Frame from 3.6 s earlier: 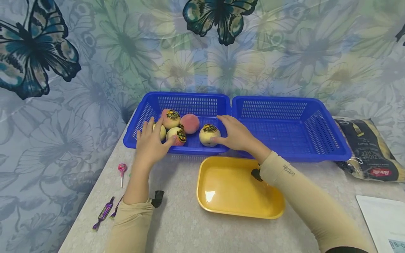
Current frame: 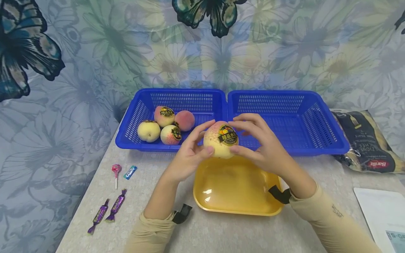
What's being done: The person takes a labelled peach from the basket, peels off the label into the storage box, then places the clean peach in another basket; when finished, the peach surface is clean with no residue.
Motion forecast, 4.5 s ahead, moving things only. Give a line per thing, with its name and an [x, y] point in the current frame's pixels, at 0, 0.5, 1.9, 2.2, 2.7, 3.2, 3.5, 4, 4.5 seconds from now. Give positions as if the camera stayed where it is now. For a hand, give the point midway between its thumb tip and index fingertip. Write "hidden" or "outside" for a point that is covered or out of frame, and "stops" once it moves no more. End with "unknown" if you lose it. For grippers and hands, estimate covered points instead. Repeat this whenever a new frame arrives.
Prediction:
round black-and-gold label with white back: [228, 136] [229, 138] [245, 130] [256, 144] [256, 175] [247, 181] [244, 179] stops
right hand: [224, 137] [226, 144] [242, 132] [252, 145] [250, 175] [241, 179] stops

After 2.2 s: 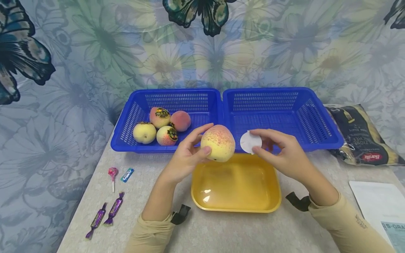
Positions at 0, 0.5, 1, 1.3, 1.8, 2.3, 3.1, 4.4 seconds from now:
yellow peach with pink blush: [218, 143] [216, 142] [216, 141] [216, 141] [216, 141] [217, 142] [214, 140] [264, 118]
round black-and-gold label with white back: [251, 142] [253, 172] [244, 179] stops
left hand: [207, 135] [206, 133] [205, 133] [205, 133] [205, 133] [205, 134] [205, 133] [262, 114]
right hand: [247, 143] [247, 173] [238, 177] [236, 178] [235, 178] [235, 177] [272, 152] [320, 134]

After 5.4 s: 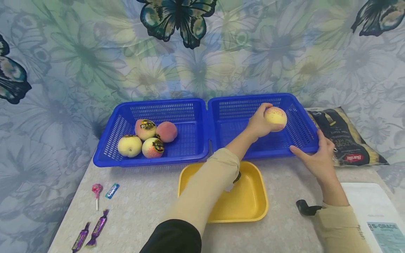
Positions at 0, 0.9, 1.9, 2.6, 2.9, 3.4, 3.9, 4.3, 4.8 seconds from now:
yellow peach with pink blush: [275, 119] [281, 125] [287, 132] [285, 133] [286, 133] [284, 132] [279, 133] stops
left hand: [273, 116] [278, 121] [284, 130] [280, 130] [280, 132] [278, 130] [290, 118] [281, 123] [185, 140]

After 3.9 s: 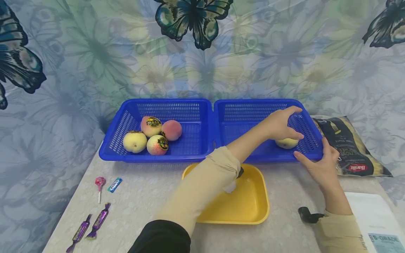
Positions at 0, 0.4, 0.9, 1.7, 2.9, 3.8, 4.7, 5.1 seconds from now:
round black-and-gold label with white back: [163, 143] [163, 143] [163, 143] [163, 143] [163, 143] [158, 140] [154, 135] [155, 135]
left hand: [297, 123] [290, 126] [193, 138] [124, 144] [115, 146] unknown
right hand: [306, 144] [306, 145] [305, 145] [289, 132] [155, 139] [145, 142] [140, 136] [141, 136]

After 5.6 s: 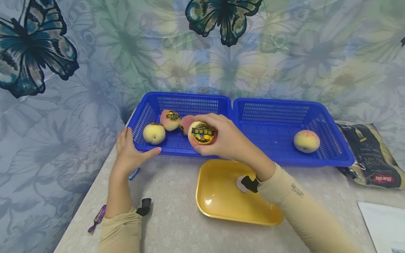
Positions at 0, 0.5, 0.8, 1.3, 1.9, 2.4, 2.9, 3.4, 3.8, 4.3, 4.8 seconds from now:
red and yellow peach: [202, 135] [245, 151] [261, 160] [273, 167] [279, 169] [272, 171] [267, 176] [265, 177] [265, 179] [272, 176] [283, 174]
round black-and-gold label with white back: [203, 133] [245, 149] [261, 159] [274, 166] [279, 168] [273, 169] [266, 175] [266, 176] [265, 169] [251, 159] [234, 169]
right hand: [188, 135] [230, 150] [245, 160] [257, 167] [264, 168] [257, 171] [250, 178] [249, 181] [248, 181] [256, 179] [267, 175]

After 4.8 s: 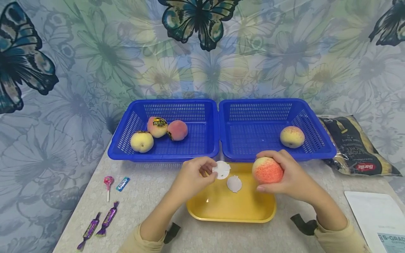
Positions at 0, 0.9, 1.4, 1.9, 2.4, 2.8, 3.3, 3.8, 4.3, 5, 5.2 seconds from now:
red and yellow peach: [268, 171] [272, 171] [273, 170] [278, 157] [274, 132] [266, 128] [265, 126] [262, 125] [260, 124] stops
round black-and-gold label with white back: [221, 170] [218, 185] stops
left hand: [211, 171] [212, 185] [216, 184] [218, 152] [225, 145] [225, 145] unknown
right hand: [252, 173] [257, 172] [259, 170] [265, 154] [264, 127] [257, 122] [257, 121] [255, 121] stops

